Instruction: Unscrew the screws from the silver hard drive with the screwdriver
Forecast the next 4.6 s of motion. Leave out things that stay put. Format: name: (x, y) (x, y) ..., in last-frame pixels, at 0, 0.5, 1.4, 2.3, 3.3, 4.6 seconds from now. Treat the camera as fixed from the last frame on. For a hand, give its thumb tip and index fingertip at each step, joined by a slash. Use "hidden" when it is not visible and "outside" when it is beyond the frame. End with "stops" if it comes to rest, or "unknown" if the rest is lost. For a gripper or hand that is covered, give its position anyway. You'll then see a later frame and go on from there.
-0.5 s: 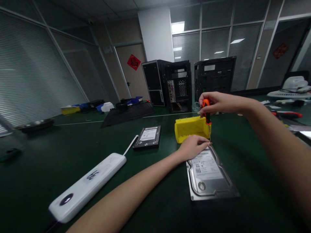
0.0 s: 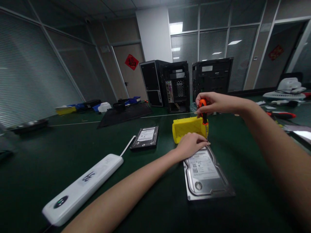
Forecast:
orange and black screwdriver: (205, 118) (225, 110) (227, 116) (226, 117) (225, 118) (216, 119)
left hand: (211, 144)/(210, 144) (204, 132)/(205, 131) (193, 137)/(192, 131) (208, 143)/(209, 141) (209, 142)/(214, 142) (210, 142)/(210, 142)
right hand: (200, 115)/(199, 109) (217, 107)/(215, 99) (219, 116)/(214, 109) (216, 117)/(214, 114) (215, 118)/(213, 114) (207, 118)/(206, 115)

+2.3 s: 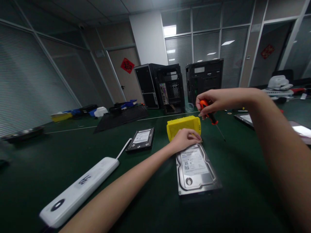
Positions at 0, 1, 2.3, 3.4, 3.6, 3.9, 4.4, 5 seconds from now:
orange and black screwdriver: (212, 117) (212, 118) (204, 119) (196, 117) stops
right hand: (202, 117)/(201, 114) (202, 118)/(201, 115) (195, 119)/(195, 115) (189, 114)/(189, 109) stops

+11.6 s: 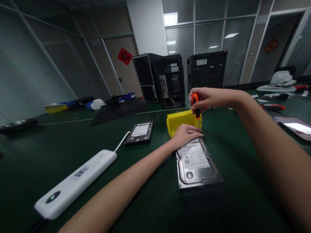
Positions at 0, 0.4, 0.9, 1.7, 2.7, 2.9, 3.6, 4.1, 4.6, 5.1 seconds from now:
left hand: (203, 135)/(203, 133) (203, 135)/(203, 132) (203, 136)/(204, 134) (205, 137)/(203, 137) (204, 136)/(201, 137) (205, 137)/(202, 136) (204, 136)/(201, 137) (205, 136)/(201, 137) (205, 137)/(202, 137) (195, 120)/(203, 136)

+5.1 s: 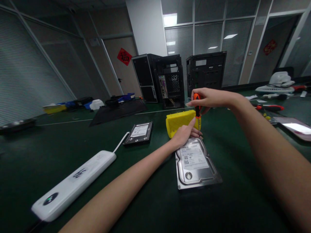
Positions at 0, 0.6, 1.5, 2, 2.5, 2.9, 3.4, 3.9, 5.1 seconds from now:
orange and black screwdriver: (198, 111) (198, 111) (198, 111) (198, 111) (199, 111) (203, 102) (212, 95) (210, 97) (215, 122)
left hand: (194, 120)/(202, 137) (198, 131)/(202, 136) (199, 134)/(202, 137) (199, 135)/(201, 137) (203, 137)/(201, 138) (200, 134)/(198, 135) (228, 182)/(229, 181) (226, 179)/(228, 182) (227, 189)/(228, 180)
right hand: (188, 107)/(194, 104) (190, 108)/(195, 106) (191, 106)/(196, 106) (191, 106)/(196, 107) (192, 107)/(197, 106) (199, 95)/(201, 95) (208, 84)/(210, 87) (205, 88)/(204, 89) (210, 109)/(205, 112)

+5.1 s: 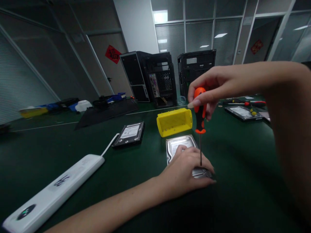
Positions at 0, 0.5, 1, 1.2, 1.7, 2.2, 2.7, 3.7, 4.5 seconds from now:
orange and black screwdriver: (200, 120) (226, 133) (229, 135) (226, 137) (225, 138) (224, 138) (220, 137) (217, 136) (215, 136)
left hand: (215, 185)/(216, 176) (212, 178)/(213, 173) (211, 178)/(212, 173) (212, 178)/(213, 172) (211, 178)/(213, 172) (211, 177)/(214, 173) (211, 178)/(214, 173) (213, 179)/(217, 175) (213, 180)/(217, 174)
right hand: (194, 107)/(191, 110) (235, 112)/(229, 108) (243, 117)/(232, 112) (236, 122)/(228, 117) (237, 124)/(228, 117) (237, 123)/(227, 117) (229, 129)/(220, 111) (221, 128)/(209, 121) (211, 135)/(210, 124)

